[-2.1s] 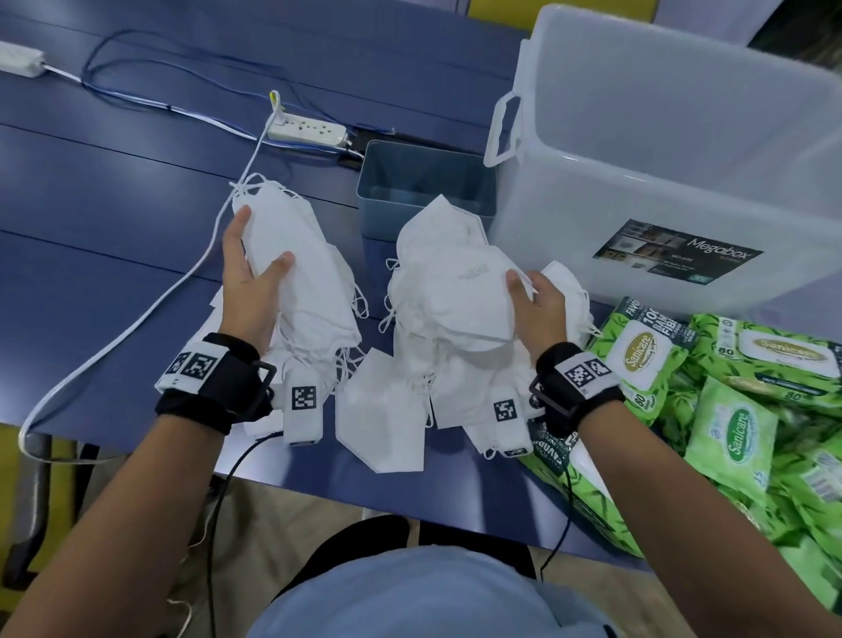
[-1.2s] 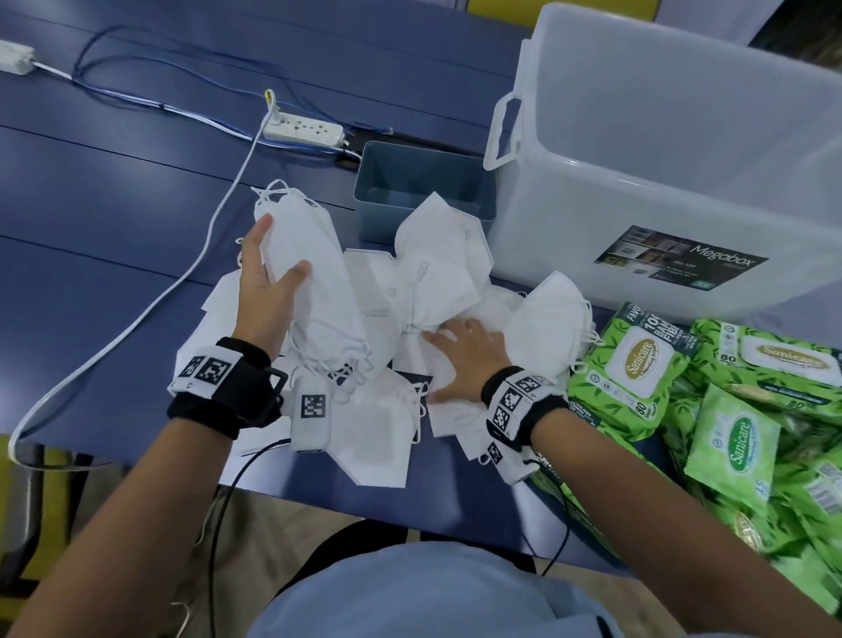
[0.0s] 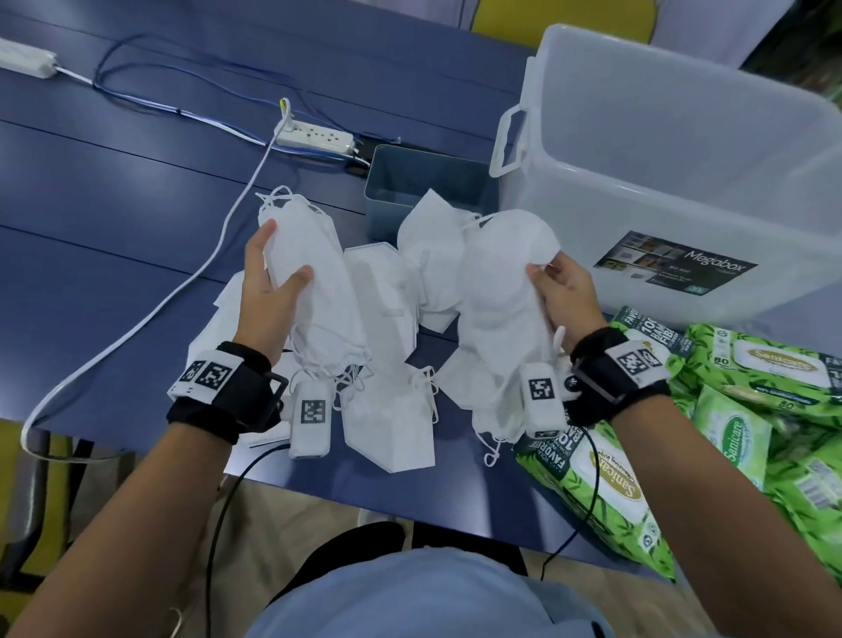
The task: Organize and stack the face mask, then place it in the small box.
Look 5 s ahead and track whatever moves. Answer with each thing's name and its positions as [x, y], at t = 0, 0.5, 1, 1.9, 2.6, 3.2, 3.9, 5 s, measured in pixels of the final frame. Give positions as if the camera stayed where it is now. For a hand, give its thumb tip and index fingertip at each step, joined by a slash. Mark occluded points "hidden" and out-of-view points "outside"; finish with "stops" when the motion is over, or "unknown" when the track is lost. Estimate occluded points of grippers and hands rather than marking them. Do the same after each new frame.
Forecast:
stack of oblong white face masks: [316, 280] [335, 280] [353, 286] [358, 269] [372, 253] [446, 248] [441, 245] [582, 147]
folded white KN95 mask: [507, 267] [528, 265] [490, 305] [490, 305] [490, 305] hidden hidden hidden
left hand: [308, 268]/[280, 222] [328, 264]/[300, 217] [348, 271]/[323, 225] [350, 253]/[328, 207] [366, 238]/[346, 192] [436, 283]/[437, 242] [434, 281]/[425, 253] [370, 346]/[413, 342]
right hand: [528, 268]/[520, 258] [544, 277]/[543, 271] [500, 365]/[546, 310] [433, 402]/[438, 347] [468, 340]/[473, 311] [429, 292]/[455, 254] [437, 288]/[451, 255] [569, 193]/[587, 153]

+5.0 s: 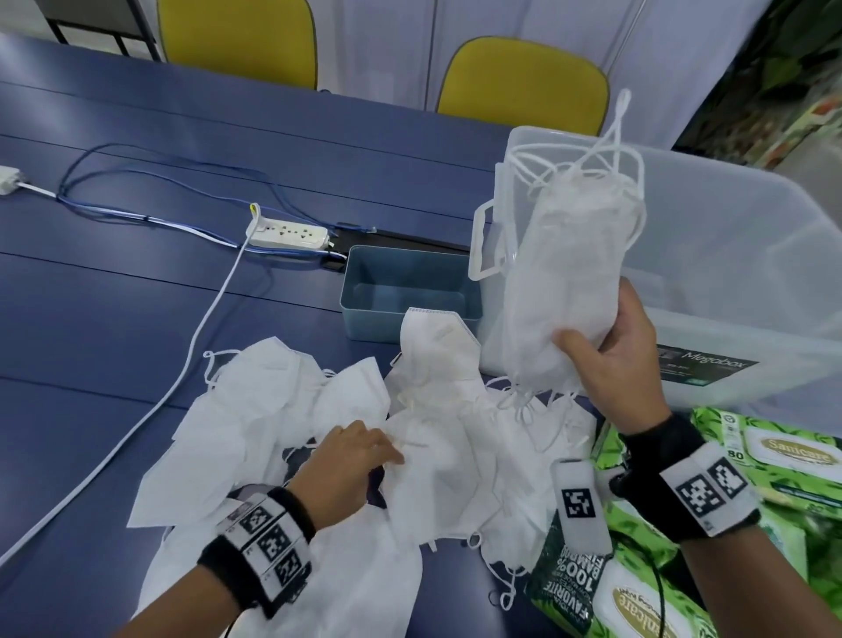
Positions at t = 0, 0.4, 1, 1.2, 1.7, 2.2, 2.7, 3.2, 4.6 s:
stack of oblong white face masks: [566, 280] [553, 266] [457, 192] [394, 210] [383, 293] [396, 320] [401, 316] [409, 320] [409, 320]
folded white KN95 mask: hidden hidden hidden hidden hidden hidden hidden [432, 495] [512, 426]
left hand: [354, 481]/[403, 469] [420, 362]/[389, 339] [362, 443]/[395, 436] [370, 352]/[378, 324] [350, 348]/[369, 329] [392, 360]/[394, 293] [387, 344]/[384, 282] [349, 508]/[364, 448] [412, 466]/[404, 444]
right hand: [558, 332]/[572, 288] [549, 319]/[567, 283] [453, 248]/[474, 217] [413, 254]/[425, 230] [420, 315]/[414, 293] [406, 330]/[402, 304] [420, 318]/[423, 304] [461, 426]/[456, 400] [540, 400]/[548, 395]

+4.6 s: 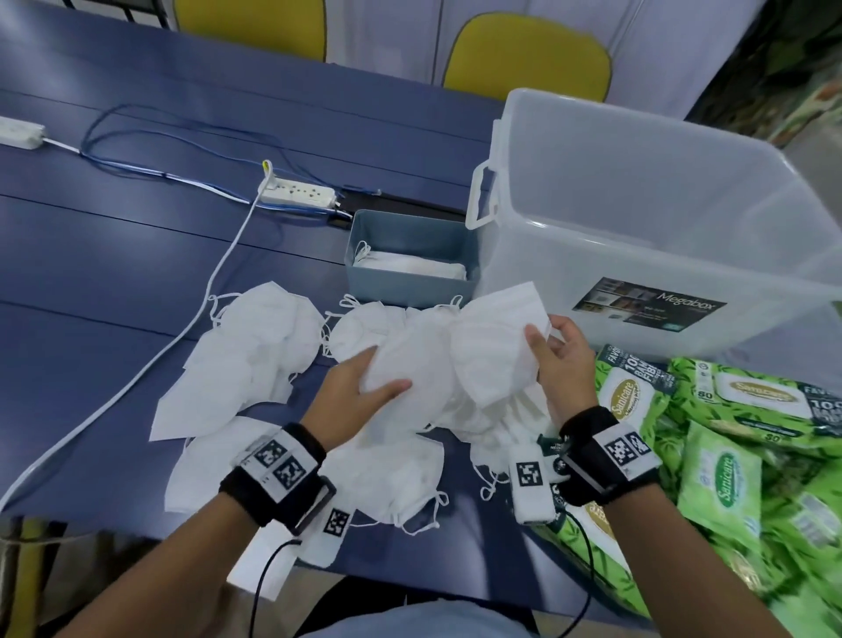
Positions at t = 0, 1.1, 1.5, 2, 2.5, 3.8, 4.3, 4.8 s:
stack of folded white KN95 masks: [412, 371] [402, 358] [402, 353] [332, 335] [288, 351] [405, 363] [371, 382] [380, 354]
folded white KN95 mask: [497, 342] [421, 354] [407, 356] hidden hidden hidden hidden hidden
folded white KN95 mask: hidden hidden hidden [389, 476] [373, 457] [468, 326] [427, 347] hidden
left hand: [408, 377]/[402, 361] [384, 348]/[402, 334] [377, 355]/[378, 319] [309, 338]/[305, 318] [270, 349]/[262, 329] [391, 342]/[409, 329] [360, 298]/[392, 327] [362, 305]/[385, 319]
right hand: [525, 329]/[532, 323] [416, 334]/[422, 340] [443, 326]/[452, 301] [389, 381]/[399, 368] [352, 482]/[377, 404] [488, 340]/[498, 316] [478, 354]/[460, 346] [455, 333]/[461, 328]

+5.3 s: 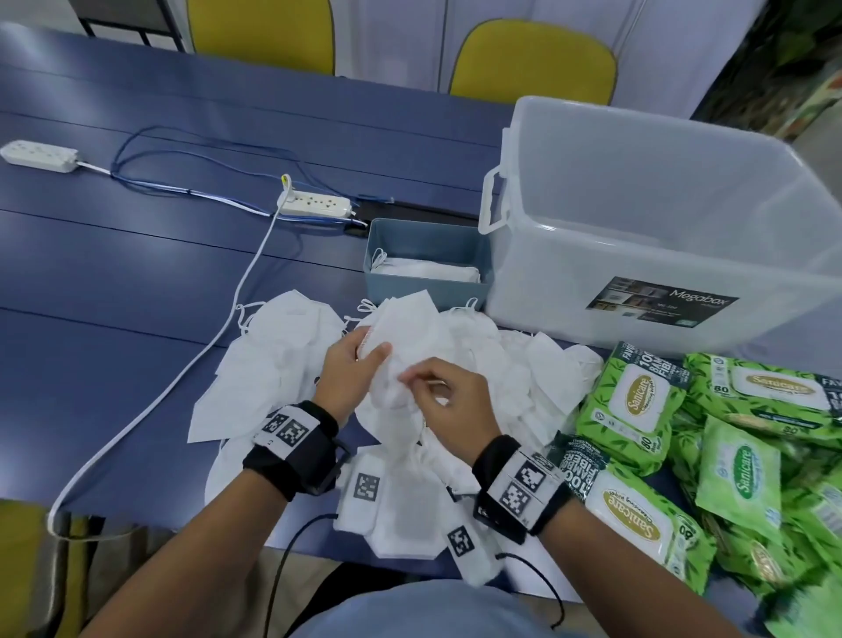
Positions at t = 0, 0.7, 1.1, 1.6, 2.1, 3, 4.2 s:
stack of folded white KN95 masks: [405, 349] [347, 348] [338, 360] [368, 348] [416, 338] [442, 372] [436, 340]
folded white KN95 mask: [410, 510] [404, 511] [426, 455] [498, 351] [481, 338] [459, 354] hidden
left hand: [391, 341]/[393, 339] [323, 343]/[308, 308] [315, 354]/[302, 312] [338, 346]/[359, 330] [399, 326]/[401, 332] [448, 357]/[450, 345] [425, 336]/[416, 293]
right hand: [418, 386]/[401, 381] [428, 534]/[360, 471] [419, 439]/[417, 398] [496, 340]/[503, 331] [479, 330]/[489, 318] [459, 331]/[459, 326] [474, 376]/[458, 333]

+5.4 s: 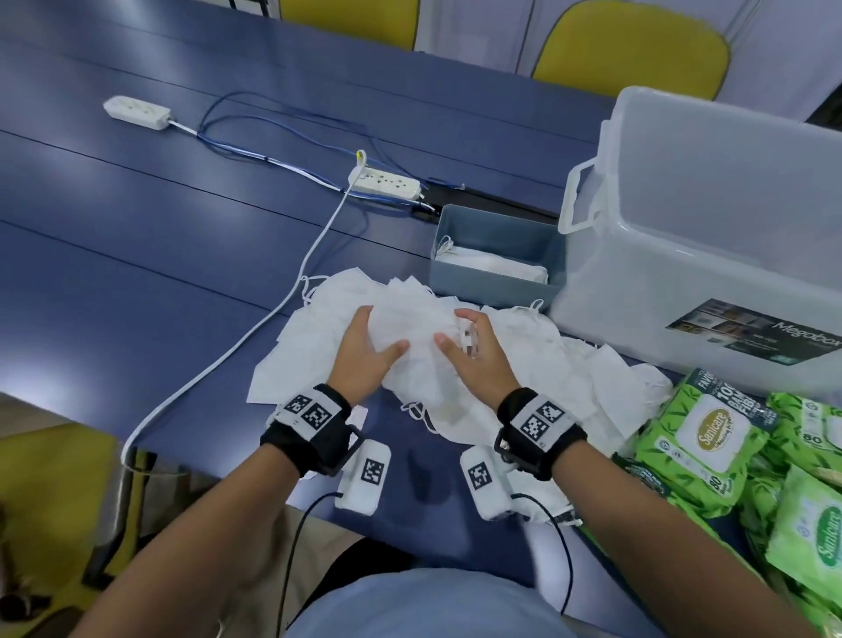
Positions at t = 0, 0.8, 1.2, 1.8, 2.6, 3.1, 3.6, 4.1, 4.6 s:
stack of folded white KN95 masks: [413, 335] [276, 335] [289, 335] [390, 349] [496, 326] [516, 334] [515, 343] [517, 372] [535, 353]
folded white KN95 mask: hidden [293, 433] [331, 420] [528, 346] [595, 396] [639, 358] [599, 364] [599, 358] [562, 347]
left hand: [407, 338]/[388, 311] [256, 336]/[226, 323] [270, 333]/[241, 321] [381, 340]/[392, 336] [482, 315]/[475, 319] [500, 319]/[482, 334] [509, 325]/[482, 351] [513, 346]/[480, 372] [504, 328]/[507, 347]
right hand: [434, 335]/[450, 314] [311, 476]/[298, 403] [387, 432]/[372, 423] [531, 364]/[549, 343] [596, 412]/[590, 371] [633, 350]/[645, 358] [594, 356]/[597, 343] [622, 333]/[626, 327] [539, 393]/[521, 376]

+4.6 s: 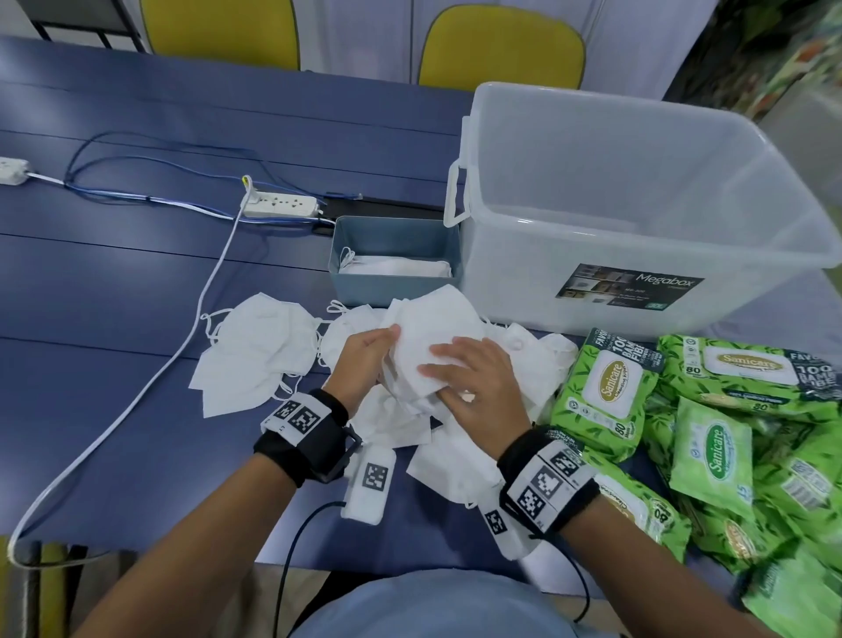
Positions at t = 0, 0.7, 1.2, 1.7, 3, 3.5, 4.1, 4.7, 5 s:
stack of folded white KN95 masks: [432, 345] [417, 359] [426, 350] [421, 344] [400, 355] [395, 358] [391, 356] [385, 351] [391, 326]
folded white KN95 mask: [529, 362] [499, 291] [430, 337] hidden hidden hidden hidden hidden hidden
left hand: [399, 327]/[408, 345] [382, 308]/[415, 344] [420, 346]/[415, 343] [406, 374]/[393, 297] [370, 389]/[375, 312] [378, 383]/[365, 322] [373, 381]/[380, 315] [375, 373]/[369, 328] [313, 350]/[293, 319]
right hand: [439, 383]/[420, 370] [518, 301]/[538, 296] [459, 388]/[439, 380] [421, 384]/[438, 341] [391, 397]/[412, 342] [386, 397]/[409, 329] [371, 383]/[387, 326] [377, 371]/[393, 334] [370, 342]/[397, 298]

